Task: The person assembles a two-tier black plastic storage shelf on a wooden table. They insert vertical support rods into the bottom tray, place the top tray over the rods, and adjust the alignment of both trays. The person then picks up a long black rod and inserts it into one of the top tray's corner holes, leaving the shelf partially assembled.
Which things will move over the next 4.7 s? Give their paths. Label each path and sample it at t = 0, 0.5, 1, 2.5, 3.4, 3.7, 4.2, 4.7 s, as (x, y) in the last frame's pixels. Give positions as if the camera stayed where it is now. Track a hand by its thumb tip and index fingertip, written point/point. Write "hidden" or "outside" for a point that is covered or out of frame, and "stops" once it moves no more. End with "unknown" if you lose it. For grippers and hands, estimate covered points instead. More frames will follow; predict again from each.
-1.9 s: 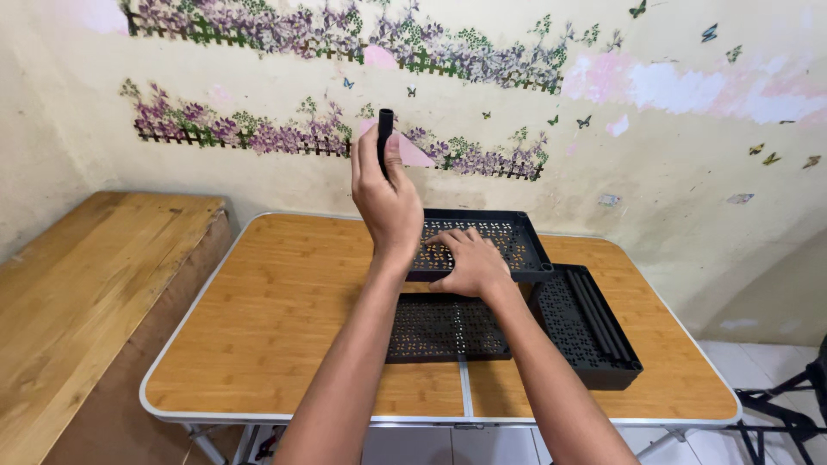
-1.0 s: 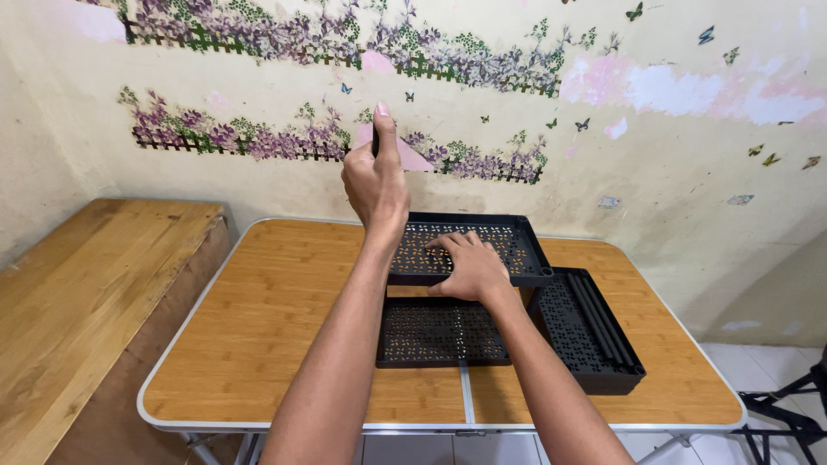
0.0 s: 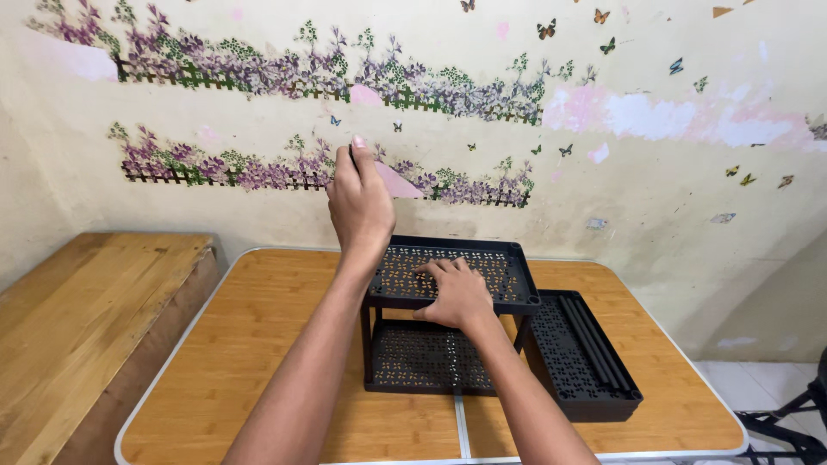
left hand: (358, 138)/(372, 166) (351, 131)/(364, 177) (353, 131)/(373, 165) (354, 127)/(362, 183) (359, 144)/(365, 188) (359, 150)/(361, 192) (364, 152)/(373, 169) (354, 153)/(359, 194)

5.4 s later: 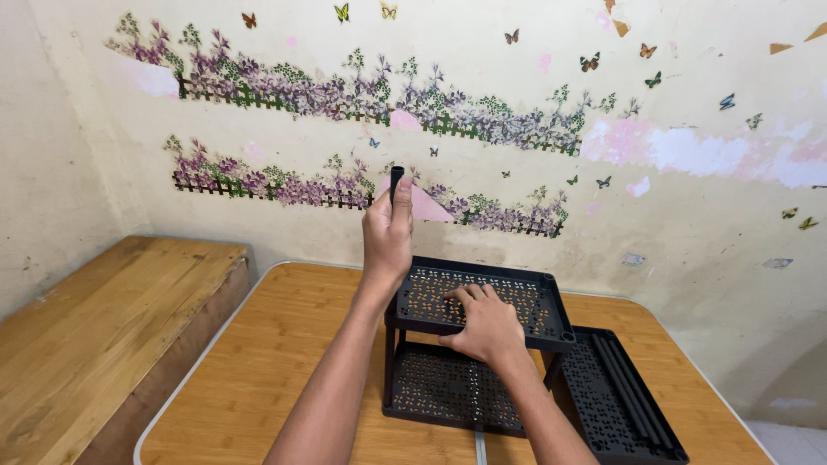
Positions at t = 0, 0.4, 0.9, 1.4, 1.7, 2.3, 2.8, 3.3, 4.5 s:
two-tier black plastic shelf: (474, 344) (474, 344) (473, 342) (474, 345) (474, 344) (473, 343) (475, 345) (474, 343) (470, 327)
left hand: (403, 179)/(411, 214) (405, 187)/(411, 194) (396, 184)/(401, 225) (400, 183)/(409, 210) (403, 188)/(410, 208) (391, 187)/(397, 229) (395, 189)/(397, 232) (397, 190)/(406, 218) (404, 183)/(412, 197)
right hand: (443, 342)/(450, 296) (443, 342)/(452, 297) (442, 342)/(452, 297) (441, 342)/(451, 298) (441, 344)/(452, 298) (441, 344)/(454, 300) (456, 354)/(454, 301) (482, 353)/(481, 299) (473, 340)/(476, 290)

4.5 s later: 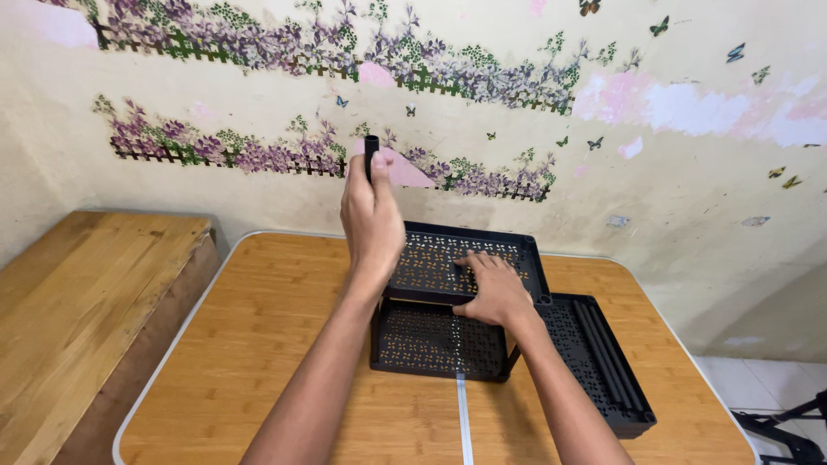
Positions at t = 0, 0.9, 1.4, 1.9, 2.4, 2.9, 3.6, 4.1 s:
long black plastic rod: (372, 214) (372, 213) (373, 213) (371, 219) (367, 226) (380, 256) (371, 256) (364, 251)
two-tier black plastic shelf: (454, 301) (454, 302) (455, 301) (451, 301) (454, 304) (458, 334) stops
left hand: (376, 157)/(386, 170) (368, 120)/(381, 161) (377, 125)/(384, 176) (367, 124)/(370, 172) (369, 140)/(379, 183) (367, 152)/(395, 185) (375, 151)/(392, 212) (354, 148)/(366, 207)
right hand: (456, 314)/(460, 261) (455, 313)/(461, 261) (454, 313)/(463, 259) (456, 313)/(461, 263) (463, 312)/(459, 264) (475, 343)/(473, 283) (466, 344)/(466, 287) (463, 343)/(464, 286)

